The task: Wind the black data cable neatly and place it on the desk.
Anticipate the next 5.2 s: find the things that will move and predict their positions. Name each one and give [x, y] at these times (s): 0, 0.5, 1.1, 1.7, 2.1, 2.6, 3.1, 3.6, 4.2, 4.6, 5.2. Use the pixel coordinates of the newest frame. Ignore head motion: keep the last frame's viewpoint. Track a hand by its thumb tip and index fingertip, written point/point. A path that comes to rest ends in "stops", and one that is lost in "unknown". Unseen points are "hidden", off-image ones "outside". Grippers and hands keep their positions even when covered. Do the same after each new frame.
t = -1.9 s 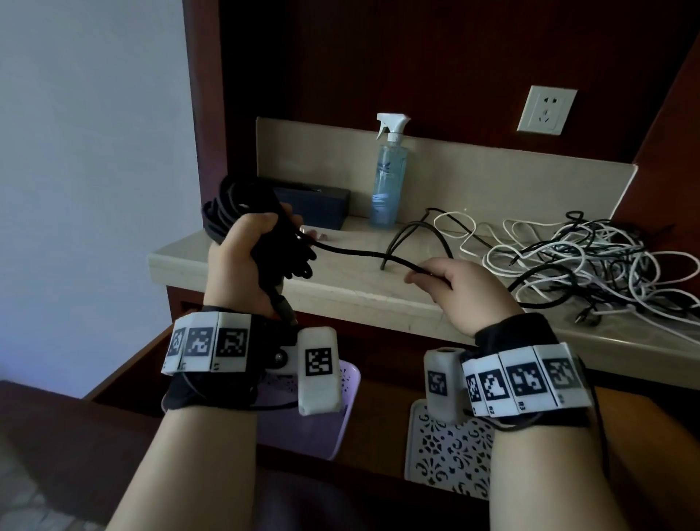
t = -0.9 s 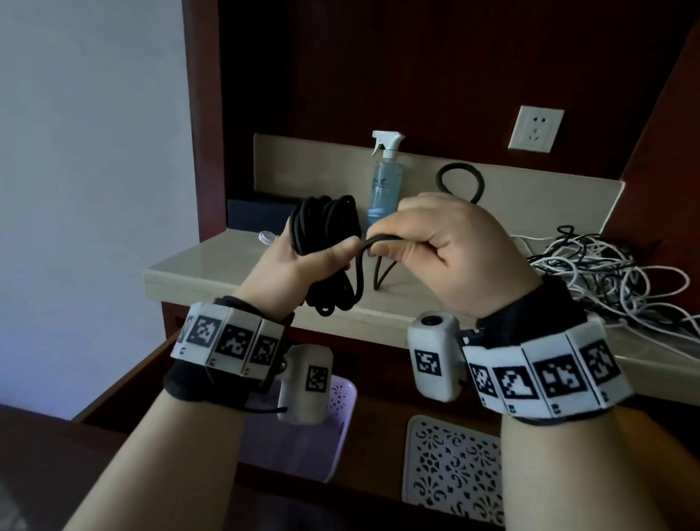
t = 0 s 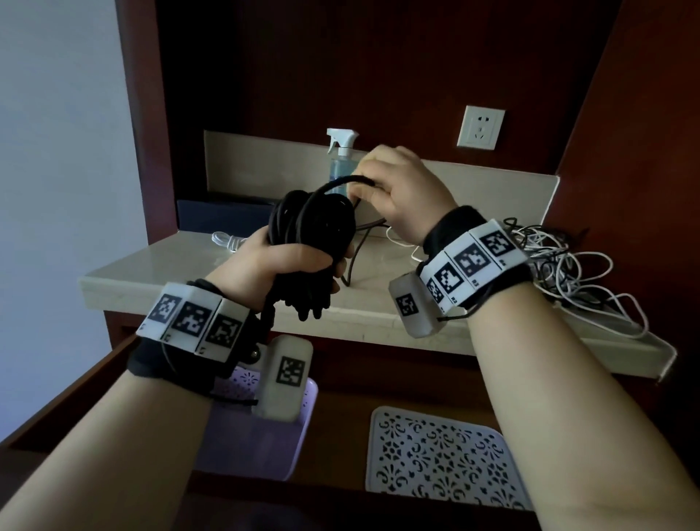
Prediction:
thick black data cable: [312, 243] [330, 230] [340, 235] [300, 219] [310, 221] [294, 196] [278, 211] [268, 198] [252, 194] [219, 188] [261, 211]
left hand: [330, 259]/[347, 243] [349, 240]/[369, 227] [354, 253]/[378, 239] [303, 211]/[349, 200] [315, 213]/[344, 207] [311, 188]/[323, 188] [294, 220]/[314, 209] [262, 185]/[315, 175] [256, 175]/[284, 181] [211, 155]/[229, 163] [294, 203]/[265, 181]
right hand: [346, 182]/[349, 195] [392, 188]/[393, 160] [401, 185]/[392, 162] [429, 258]/[425, 262] [364, 271]/[353, 215] [353, 191]/[335, 221] [400, 141]/[409, 110] [347, 172]/[357, 187] [345, 206]/[343, 224] [335, 248]/[326, 255] [326, 177]/[315, 174]

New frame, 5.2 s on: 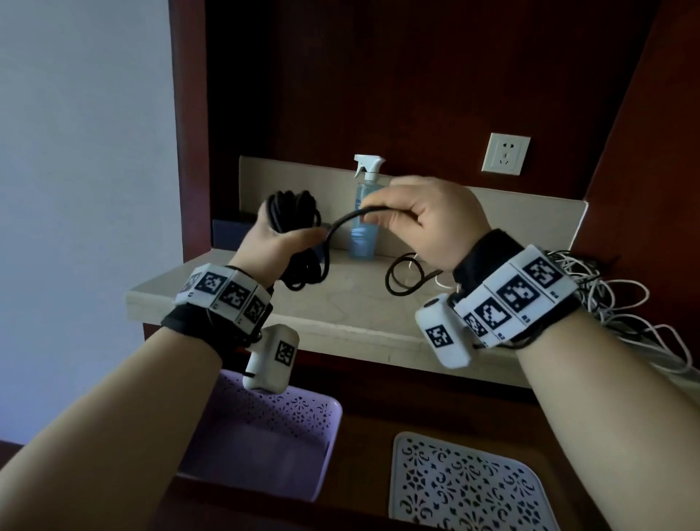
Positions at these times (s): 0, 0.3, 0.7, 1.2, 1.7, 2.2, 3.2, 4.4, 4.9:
thick black data cable: [299, 235] [322, 259] [330, 256] [286, 232] [273, 262] [290, 273] [258, 271] [405, 248] [363, 225]
left hand: [330, 228]/[300, 207] [347, 245]/[356, 255] [344, 262]/[364, 248] [284, 215]/[331, 197] [276, 256]/[306, 247] [293, 274]/[327, 261] [273, 249]/[282, 262] [424, 252]/[441, 244] [374, 213]/[410, 199]
right hand: [363, 206]/[352, 203] [364, 177]/[353, 174] [360, 184]/[372, 208] [422, 201]/[407, 184] [382, 280]/[368, 290] [369, 286]/[371, 314] [382, 285]/[376, 281] [401, 170]/[397, 199] [412, 220]/[405, 234]

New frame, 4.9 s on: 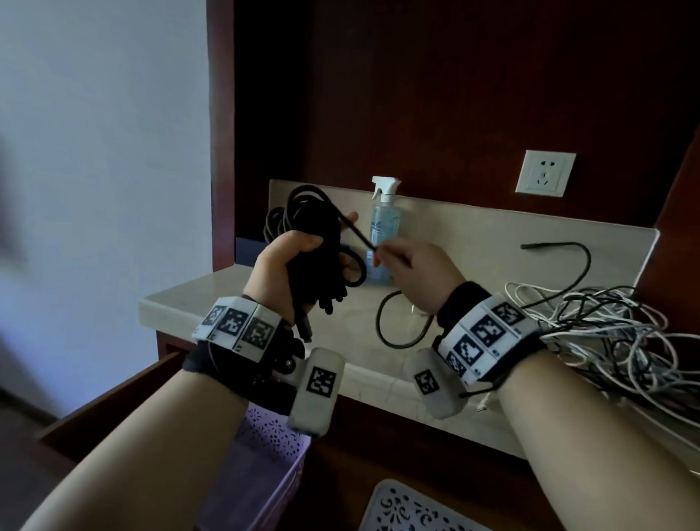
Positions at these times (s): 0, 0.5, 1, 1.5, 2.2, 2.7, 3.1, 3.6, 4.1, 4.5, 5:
thick black data cable: [315, 252] [299, 247] [242, 249] [295, 272] [326, 273] [280, 258] [292, 258] [289, 257] [293, 263] [243, 237] [305, 264]
left hand: [319, 240]/[357, 227] [305, 227]/[323, 241] [242, 226]/[246, 236] [309, 260]/[305, 260] [342, 263]/[355, 263] [290, 243]/[297, 247] [307, 257]/[321, 247] [295, 247]/[313, 239] [300, 251]/[319, 250] [244, 220]/[258, 223] [310, 253]/[317, 254]
right hand: [379, 248]/[371, 263] [373, 271]/[361, 280] [364, 280]/[351, 269] [327, 225]/[311, 227] [295, 199]/[292, 201] [366, 247]/[348, 243] [360, 190]/[355, 211] [332, 254]/[337, 262] [331, 284]/[333, 301] [358, 303]/[367, 319] [454, 159]/[444, 156]

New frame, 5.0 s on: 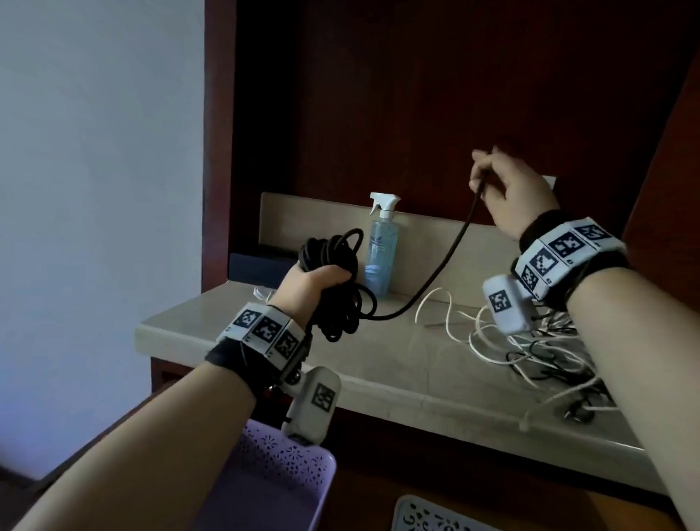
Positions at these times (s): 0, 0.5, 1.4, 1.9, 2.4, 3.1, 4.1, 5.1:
thick black data cable: [334, 285] [356, 293] [386, 330] [296, 324] [341, 386] [381, 401] [360, 333] [407, 273]
left hand: [342, 274]/[344, 273] [366, 279]/[375, 284] [406, 311]/[432, 323] [302, 287]/[322, 303] [376, 360]/[378, 358] [409, 419]/[422, 382] [369, 333]/[397, 325] [428, 260]/[435, 261]
right hand: [479, 185]/[470, 182] [508, 234]/[497, 234] [632, 348]/[623, 339] [477, 469]/[464, 486] [388, 358]/[374, 352] [395, 319]/[421, 326] [407, 378]/[395, 388] [543, 268]/[543, 273]

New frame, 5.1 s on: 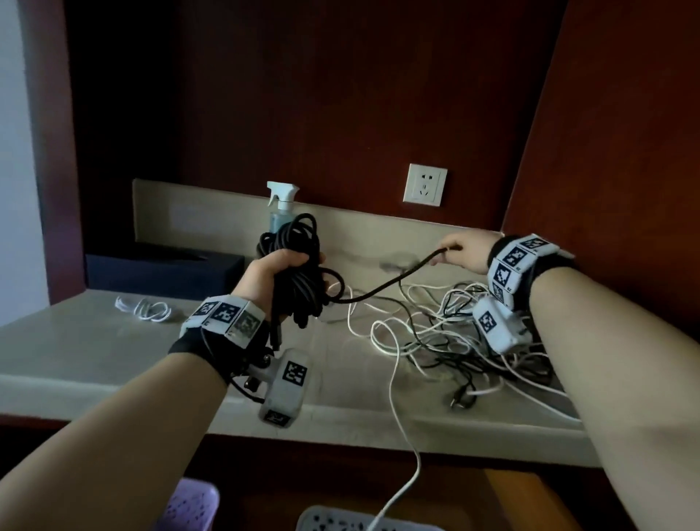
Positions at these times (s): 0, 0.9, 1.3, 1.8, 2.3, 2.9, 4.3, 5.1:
thick black data cable: [295, 272] [259, 263] [213, 239] [191, 202] [132, 288] [183, 338] [207, 340] [222, 341]
left hand: [310, 258]/[320, 258] [262, 248]/[287, 246] [213, 221]/[271, 212] [182, 183]/[256, 176] [153, 280]/[171, 280] [208, 361]/[248, 331] [225, 355]/[225, 352] [251, 370]/[242, 325]
right hand: [432, 259]/[432, 263] [489, 277]/[463, 281] [486, 271]/[444, 276] [233, 336]/[236, 327] [294, 199]/[286, 222] [216, 325]/[184, 254] [248, 323]/[202, 256] [248, 297]/[223, 271]

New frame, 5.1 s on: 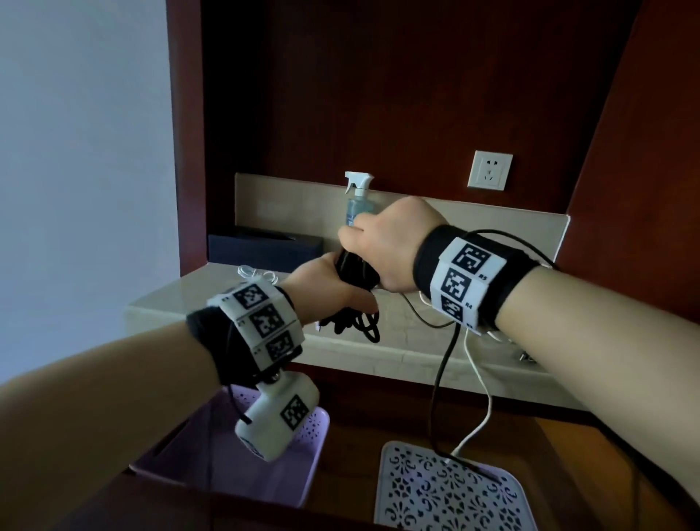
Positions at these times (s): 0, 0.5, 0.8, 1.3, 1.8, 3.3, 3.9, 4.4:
thick black data cable: [355, 287] [352, 248] [346, 280] [342, 238] [284, 236] [241, 232] [265, 236] [314, 295]
left hand: [380, 306]/[367, 277] [346, 269]/[337, 260] [334, 303]/[326, 299] [338, 277]/[331, 270] [286, 259]/[280, 245] [265, 245]/[264, 254] [286, 264]/[275, 265] [300, 328]/[292, 320]
right hand: [373, 256]/[354, 237] [367, 254]/[356, 211] [327, 195]/[319, 194] [356, 239]/[357, 245] [318, 268]/[329, 265] [350, 246]/[367, 283] [290, 226]/[295, 231] [280, 186]/[272, 188]

